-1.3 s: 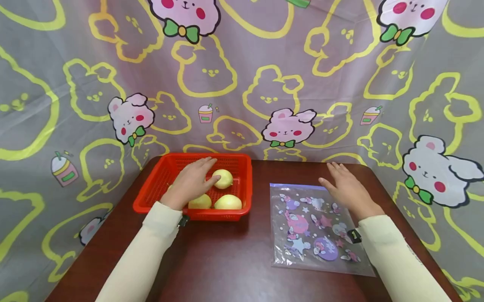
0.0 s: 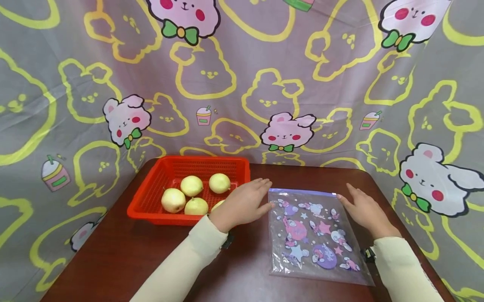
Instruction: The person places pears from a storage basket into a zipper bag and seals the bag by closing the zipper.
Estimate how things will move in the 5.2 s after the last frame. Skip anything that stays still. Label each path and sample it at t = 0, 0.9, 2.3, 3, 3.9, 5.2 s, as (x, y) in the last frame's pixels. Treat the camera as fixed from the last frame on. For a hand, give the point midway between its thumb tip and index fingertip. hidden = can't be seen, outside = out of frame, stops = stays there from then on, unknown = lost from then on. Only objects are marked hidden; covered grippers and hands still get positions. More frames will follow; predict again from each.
clear printed zipper bag: (314, 233) (314, 233) (313, 232) (313, 234) (320, 231) (327, 193)
left hand: (272, 197) (287, 220) (279, 215) (275, 200) (283, 198) (287, 166)
right hand: (343, 190) (341, 202) (340, 212) (341, 213) (349, 201) (371, 171)

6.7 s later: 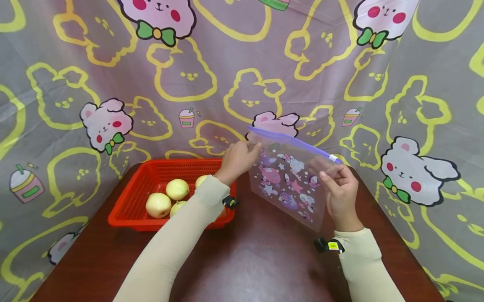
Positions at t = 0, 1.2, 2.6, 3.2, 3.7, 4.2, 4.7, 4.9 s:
clear printed zipper bag: (291, 178) (274, 196) (273, 182) (274, 169) (277, 179) (282, 188) stops
left hand: (257, 144) (269, 159) (266, 151) (244, 138) (243, 146) (254, 155) (254, 166) (253, 166)
right hand: (324, 173) (287, 194) (294, 156) (314, 150) (317, 158) (313, 164) (308, 157) (307, 155)

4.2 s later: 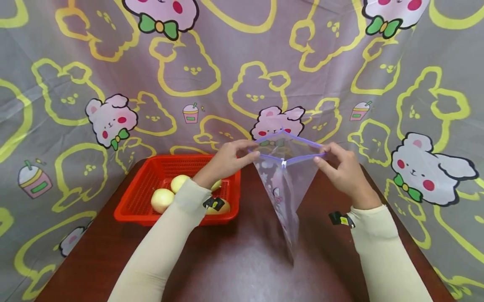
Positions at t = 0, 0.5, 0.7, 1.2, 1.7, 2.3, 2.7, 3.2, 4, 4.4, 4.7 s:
clear printed zipper bag: (287, 185) (285, 185) (283, 184) (279, 186) (276, 184) (276, 183) (279, 184) (278, 181) stops
left hand: (258, 151) (258, 162) (257, 162) (254, 155) (252, 153) (244, 154) (234, 156) (226, 167) (225, 195) (221, 201) (219, 205)
right hand: (319, 160) (314, 152) (313, 151) (305, 156) (303, 156) (302, 155) (303, 154) (303, 153) (301, 155) stops

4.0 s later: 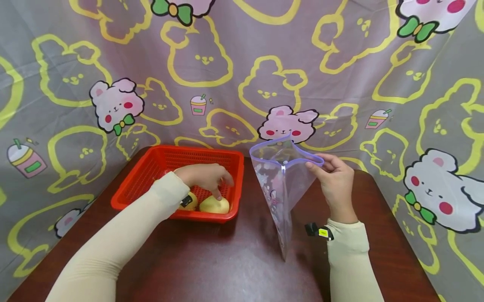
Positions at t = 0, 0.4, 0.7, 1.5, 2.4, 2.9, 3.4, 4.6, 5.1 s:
yellow pear: (214, 206) (214, 206) (216, 205) (215, 203) (222, 195) (221, 194) (222, 192) (221, 176) (223, 164)
left hand: (227, 194) (222, 200) (219, 203) (211, 205) (224, 192) (227, 192) (227, 190) (224, 175) (226, 164)

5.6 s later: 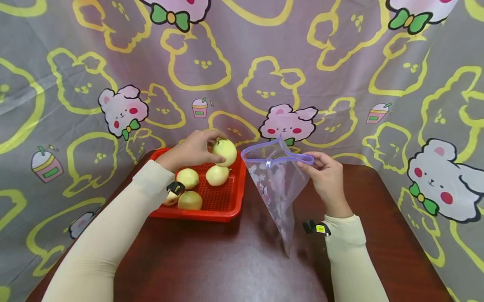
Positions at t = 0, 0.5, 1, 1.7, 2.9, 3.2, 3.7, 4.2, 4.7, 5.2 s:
clear printed zipper bag: (276, 184) (277, 184) (275, 186) (276, 188) (281, 193) (282, 196) (283, 194) stops
yellow pear: (223, 153) (230, 145) (241, 144) (250, 156) (253, 171) (297, 220) stops
left hand: (227, 151) (234, 142) (244, 141) (253, 154) (255, 165) (252, 164) (246, 165) (237, 164) (234, 163) (232, 166)
right hand: (301, 160) (300, 160) (296, 161) (293, 161) (291, 163) (291, 162) (297, 159) (298, 159) (300, 158) (301, 157)

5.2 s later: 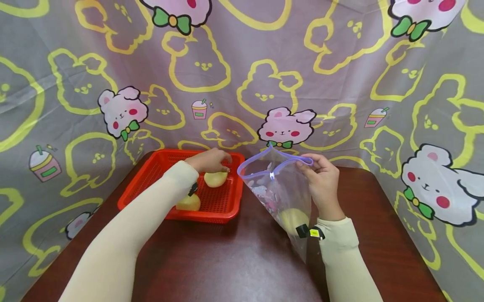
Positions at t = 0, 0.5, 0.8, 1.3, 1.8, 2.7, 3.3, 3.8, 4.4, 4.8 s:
yellow pear: (216, 177) (216, 177) (215, 177) (213, 180) (212, 181) (219, 175) (221, 170) (226, 164) (233, 160) (238, 147)
left hand: (230, 168) (224, 171) (222, 173) (219, 178) (218, 179) (224, 173) (224, 167) (230, 162) (237, 158) (243, 147)

